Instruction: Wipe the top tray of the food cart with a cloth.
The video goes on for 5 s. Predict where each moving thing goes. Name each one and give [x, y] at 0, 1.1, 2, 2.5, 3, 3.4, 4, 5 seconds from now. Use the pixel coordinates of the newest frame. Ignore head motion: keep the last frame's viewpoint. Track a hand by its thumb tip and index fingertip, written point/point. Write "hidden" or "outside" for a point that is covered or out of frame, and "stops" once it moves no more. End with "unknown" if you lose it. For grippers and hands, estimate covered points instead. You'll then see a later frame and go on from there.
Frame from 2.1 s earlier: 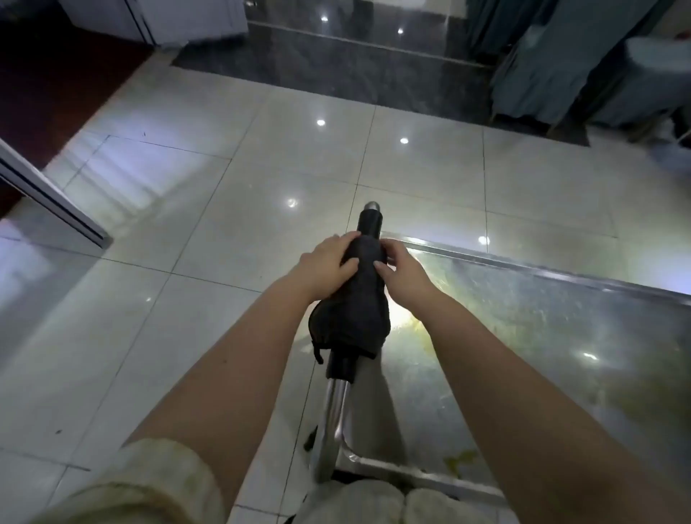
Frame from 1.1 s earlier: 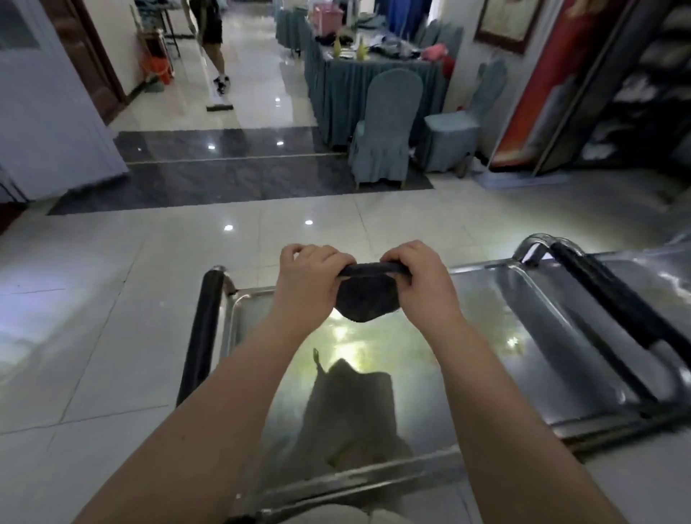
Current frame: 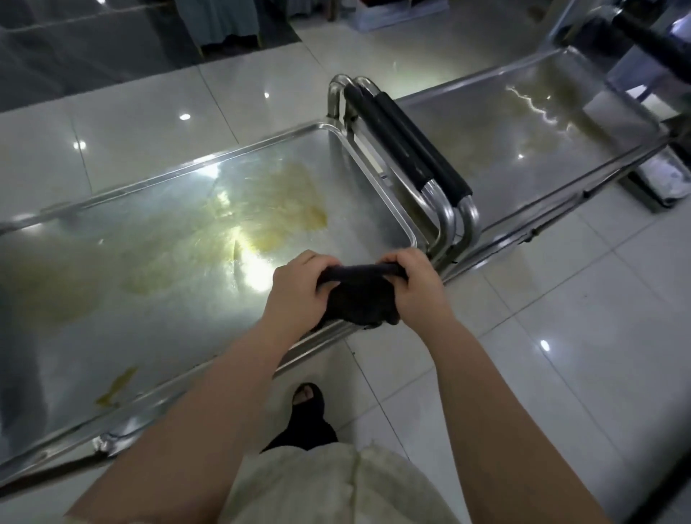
dark gray folded cloth: [362, 294] [369, 239] [353, 216] [359, 199] [338, 193] [259, 220] [243, 212] [331, 152]
left hand: [328, 281]/[338, 271] [277, 254]/[264, 230] [240, 242]/[229, 223] [239, 240]/[228, 222] [234, 239]/[224, 220] [229, 244]/[217, 228] [219, 234]/[205, 222] [220, 228]/[206, 213]
right hand: [393, 273]/[379, 269] [345, 246]/[344, 216] [328, 214]/[338, 191] [338, 194]/[347, 173] [320, 186]/[324, 167] [233, 228]/[225, 206] [219, 220]/[212, 200] [311, 146]/[321, 132]

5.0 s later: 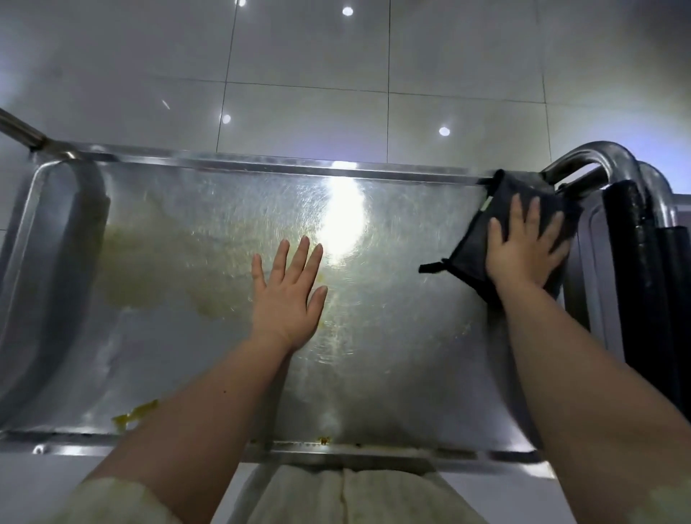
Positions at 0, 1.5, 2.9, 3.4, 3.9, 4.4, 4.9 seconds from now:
dark gray folded cloth: [516, 238] [384, 385] [400, 370] [377, 369] [516, 387] [458, 375] [382, 382]
left hand: [322, 283]/[316, 247] [319, 278]/[313, 242] [310, 336]/[312, 301] stops
right hand: [494, 219]/[518, 199] [348, 383]/[356, 339] [360, 375]/[374, 331] [333, 373]/[349, 327] [469, 369]/[495, 330] [416, 366]/[437, 324] [339, 384]/[356, 337]

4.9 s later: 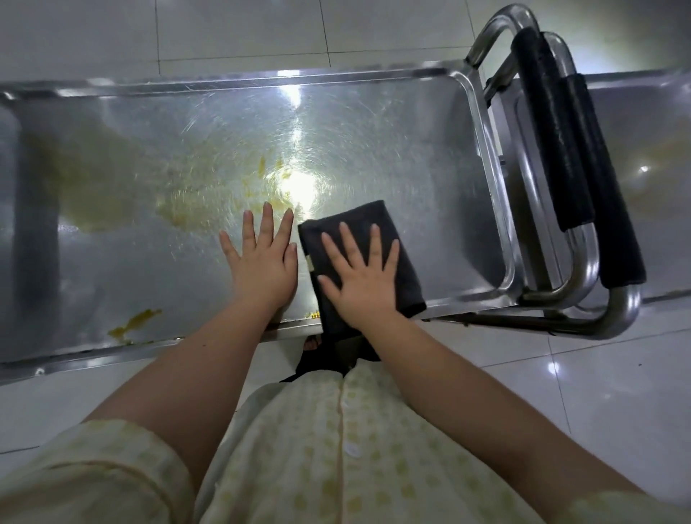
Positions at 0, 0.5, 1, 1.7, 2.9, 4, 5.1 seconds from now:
dark gray folded cloth: [361, 267] [445, 249] [395, 251] [346, 179] [357, 224] [341, 184] [333, 182]
left hand: [289, 242]/[284, 211] [281, 245]/[280, 213] [276, 247]/[272, 214] [279, 239]/[276, 207] [268, 182]/[261, 153] [264, 197]/[257, 167] [263, 198]/[256, 167]
right hand: [322, 275]/[331, 234] [408, 240]/[431, 210] [361, 243]/[375, 210] [309, 176]/[319, 143] [346, 257]/[318, 233] [302, 199]/[304, 161] [297, 200]/[292, 164]

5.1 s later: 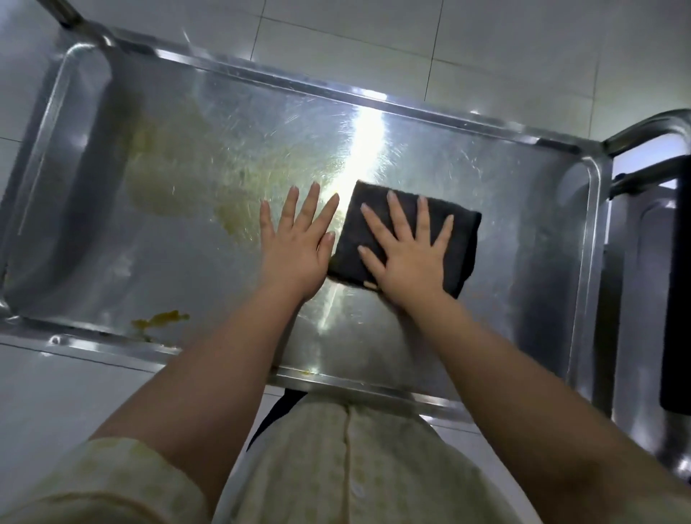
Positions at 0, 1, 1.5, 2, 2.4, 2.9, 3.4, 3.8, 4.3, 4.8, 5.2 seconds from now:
dark gray folded cloth: [407, 240] [463, 199] [492, 211] [482, 343] [541, 206] [541, 261] [512, 353] [504, 358] [364, 334] [307, 320] [308, 301]
left hand: [327, 230]/[331, 195] [331, 230]/[332, 195] [342, 229]/[344, 194] [372, 226]/[373, 192] [371, 226]/[374, 191] [371, 225]/[372, 190] [369, 223]/[372, 189] [329, 227]/[337, 192] [270, 247]/[278, 212] [331, 323]/[341, 282] [340, 310]/[337, 259]
right hand: [362, 246]/[370, 205] [416, 200]/[428, 162] [447, 205]/[461, 167] [437, 353]/[438, 310] [496, 203]/[514, 166] [499, 258]/[512, 218] [465, 349]/[479, 308] [459, 354]/[474, 313] [315, 345]/[326, 297] [373, 279]/[392, 246] [400, 240]/[413, 208]

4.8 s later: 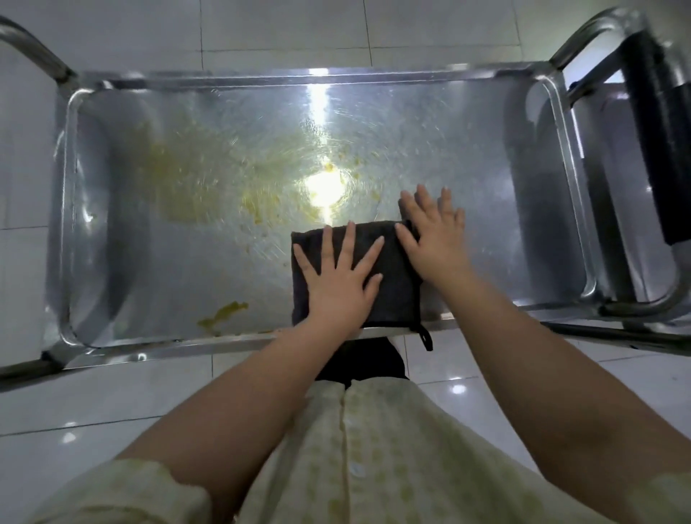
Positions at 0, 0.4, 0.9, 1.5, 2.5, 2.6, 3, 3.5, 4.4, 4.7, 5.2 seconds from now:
dark gray folded cloth: [355, 277] [350, 260] [334, 187] [332, 119] [317, 158] [314, 181] [292, 255] [284, 127] [304, 152] [314, 266] [358, 278]
left hand: [377, 272]/[374, 235] [381, 259]/[364, 218] [363, 186]/[348, 152] [373, 120]/[349, 83] [361, 164]/[338, 124] [361, 188]/[335, 148] [336, 261]/[310, 217] [330, 133]/[306, 97] [350, 158]/[325, 120] [359, 279]/[335, 230] [409, 293]/[380, 241]
right hand: [400, 226]/[407, 194] [411, 187]/[413, 158] [411, 188]/[414, 156] [409, 186]/[413, 156] [409, 188]/[412, 155] [408, 186]/[412, 155] [387, 168]/[394, 139] [385, 169]/[394, 138] [386, 173]/[394, 141] [398, 190]/[398, 157] [415, 254]/[419, 219]

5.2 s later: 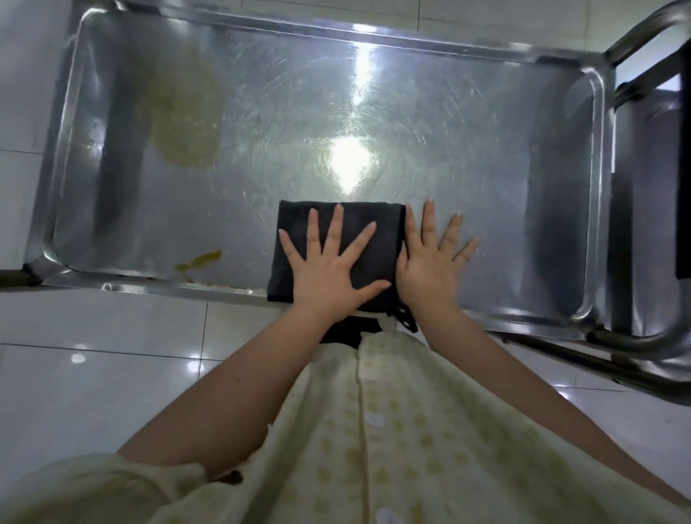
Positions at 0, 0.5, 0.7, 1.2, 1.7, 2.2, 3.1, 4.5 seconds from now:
dark gray folded cloth: [338, 256] [291, 243] [271, 240] [293, 245] [223, 236] [160, 237] [123, 229] [113, 173]
left hand: [387, 280]/[368, 222] [341, 265]/[322, 206] [315, 262]/[301, 205] [339, 272]/[324, 213] [276, 257]/[258, 197] [210, 257]/[191, 196] [177, 214]/[158, 178] [165, 167]/[145, 128]
right hand: [404, 242]/[415, 206] [367, 239]/[376, 204] [366, 238]/[375, 204] [362, 239]/[374, 205] [359, 238]/[373, 204] [361, 238]/[372, 204] [286, 237]/[293, 202] [253, 159]/[264, 124]

